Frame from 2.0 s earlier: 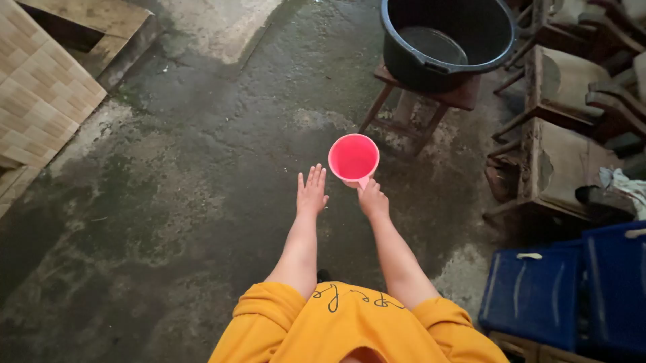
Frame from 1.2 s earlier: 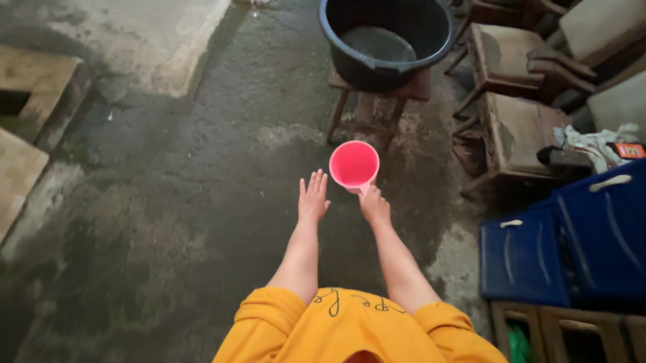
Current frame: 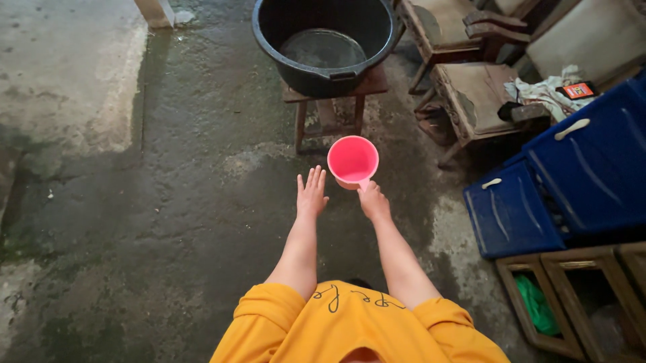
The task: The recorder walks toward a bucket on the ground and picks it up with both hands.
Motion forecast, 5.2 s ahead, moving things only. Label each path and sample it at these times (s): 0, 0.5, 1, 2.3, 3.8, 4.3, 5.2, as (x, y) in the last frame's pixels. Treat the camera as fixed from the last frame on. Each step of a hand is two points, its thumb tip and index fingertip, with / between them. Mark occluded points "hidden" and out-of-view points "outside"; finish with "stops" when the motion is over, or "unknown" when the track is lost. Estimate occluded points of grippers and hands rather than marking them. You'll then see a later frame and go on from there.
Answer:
pink plastic water dipper: (353, 162) (364, 161) (385, 139) (416, 131) (432, 91) (437, 76) (454, 15)
left hand: (327, 199)/(323, 167) (341, 196)/(340, 165) (366, 174)/(365, 143) (397, 164)/(397, 134) (409, 121)/(415, 91) (410, 95)/(421, 71) (428, 50)/(428, 17)
right hand: (357, 189)/(370, 185) (369, 188)/(381, 185) (392, 165)/(403, 162) (422, 156)/(432, 153) (433, 114)/(443, 115) (433, 99)/(444, 102) (441, 36)/(450, 40)

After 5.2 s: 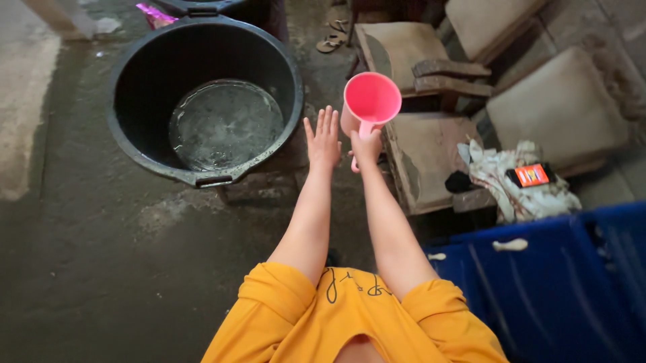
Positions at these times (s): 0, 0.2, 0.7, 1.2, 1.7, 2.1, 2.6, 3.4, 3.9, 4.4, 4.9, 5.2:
pink plastic water dipper: (370, 104) (367, 90) (361, 84) (355, 76) (347, 58) (329, 42) (282, 31) (195, 93) (208, 133) (217, 142) (220, 141) (221, 137)
left hand: (339, 143)/(334, 109) (336, 139)/(329, 105) (334, 134)/(326, 101) (328, 132)/(317, 99) (324, 121)/(312, 88) (311, 117)/(298, 84) (282, 115)/(263, 84) (219, 157)/(187, 139) (225, 177)/(192, 167) (230, 185)/(198, 175) (232, 183)/(201, 172) (234, 175)/(203, 165)
right hand: (353, 130)/(367, 131) (351, 122)/(365, 120) (350, 119)/(359, 116) (346, 113)/(354, 110) (339, 99)/(348, 95) (323, 89)/(334, 83) (287, 80)/(297, 75) (218, 126)/(229, 123) (226, 158)/(235, 151) (233, 168)/(243, 159) (236, 170)/(245, 159) (239, 168)/(246, 155)

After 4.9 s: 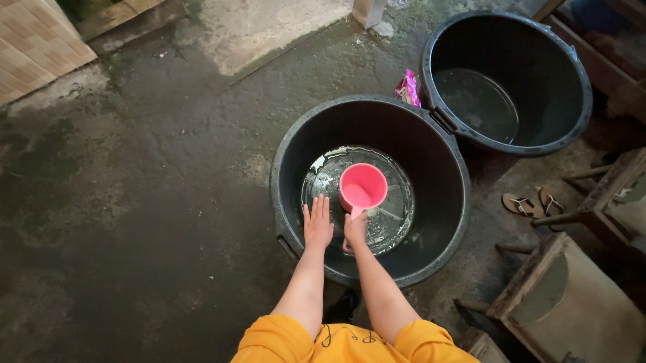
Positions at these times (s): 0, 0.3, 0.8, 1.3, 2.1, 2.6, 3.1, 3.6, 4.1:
pink plastic water dipper: (361, 190) (365, 188) (380, 202) stops
left hand: (332, 223)/(326, 195) (340, 221)/(332, 193) (372, 213)/(368, 188) (429, 237)/(433, 207) (511, 300)/(530, 272) (526, 310)/(554, 284) (537, 320)/(567, 296) (539, 317)/(569, 293) (553, 311)/(585, 288)
right hand: (346, 212)/(360, 212) (349, 214)/(365, 210) (373, 208)/(393, 196) (437, 228)/(465, 222) (528, 308)/(571, 319) (554, 317)/(598, 325) (566, 327)/(610, 336) (569, 323)/(614, 332) (580, 315)/(625, 324)

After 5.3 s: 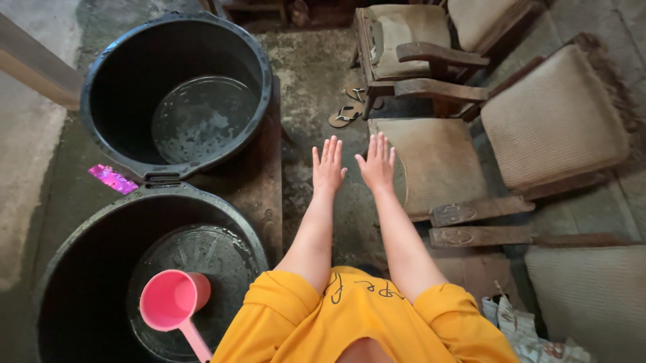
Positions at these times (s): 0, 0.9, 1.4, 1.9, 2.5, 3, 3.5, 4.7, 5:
left hand: (346, 170)/(338, 139) (332, 142)/(320, 111) (325, 127)/(311, 95) (320, 122)/(305, 91) (323, 118)/(307, 86) (308, 100)/(293, 67) (298, 89)/(284, 57) (296, 61)/(279, 30) (296, 56)/(278, 25)
right hand: (356, 155)/(375, 133) (340, 127)/(355, 103) (333, 112)/(348, 88) (329, 109)/(340, 84) (332, 105)/(344, 80) (315, 90)/(327, 64) (302, 78)/(312, 52) (314, 46)/(306, 30) (306, 43)/(305, 28)

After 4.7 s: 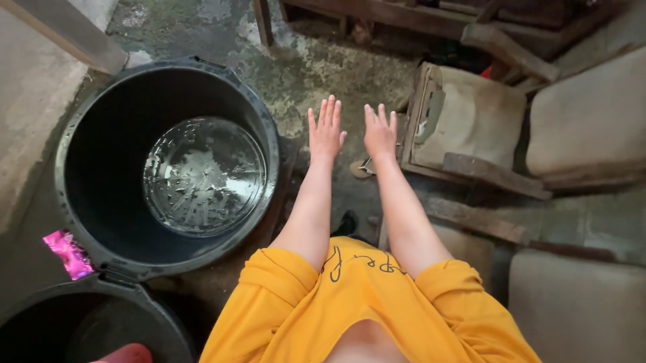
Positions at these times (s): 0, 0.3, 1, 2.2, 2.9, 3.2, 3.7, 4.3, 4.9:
left hand: (345, 133)/(338, 99) (347, 125)/(338, 91) (347, 124)/(338, 91) (314, 93)/(298, 59) (289, 82)/(267, 49) (290, 69)/(266, 38) (287, 61)/(259, 32) (283, 61)/(257, 31) (277, 49)/(249, 20)
right hand: (371, 123)/(368, 103) (364, 115)/(368, 97) (359, 115)/(371, 89) (321, 83)/(331, 54) (293, 71)/(297, 40) (291, 56)/(293, 24) (288, 46)/(287, 14) (287, 46)/(285, 15) (279, 36)/(276, 4)

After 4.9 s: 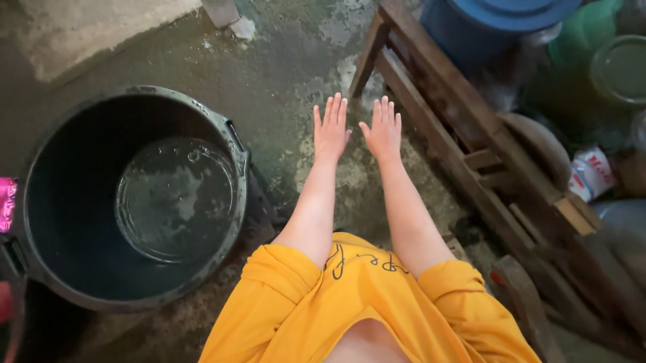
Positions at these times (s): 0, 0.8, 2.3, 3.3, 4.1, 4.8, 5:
left hand: (349, 132)/(343, 97) (329, 119)/(317, 83) (287, 77)/(262, 48) (280, 80)/(253, 53) (259, 63)/(228, 36) (223, 64)/(187, 40) (211, 67)/(173, 45)
right hand: (360, 123)/(379, 98) (336, 109)/(352, 81) (289, 64)/(290, 32) (283, 66)/(281, 34) (261, 53)/(255, 21) (222, 52)/(214, 17) (202, 51)/(192, 12)

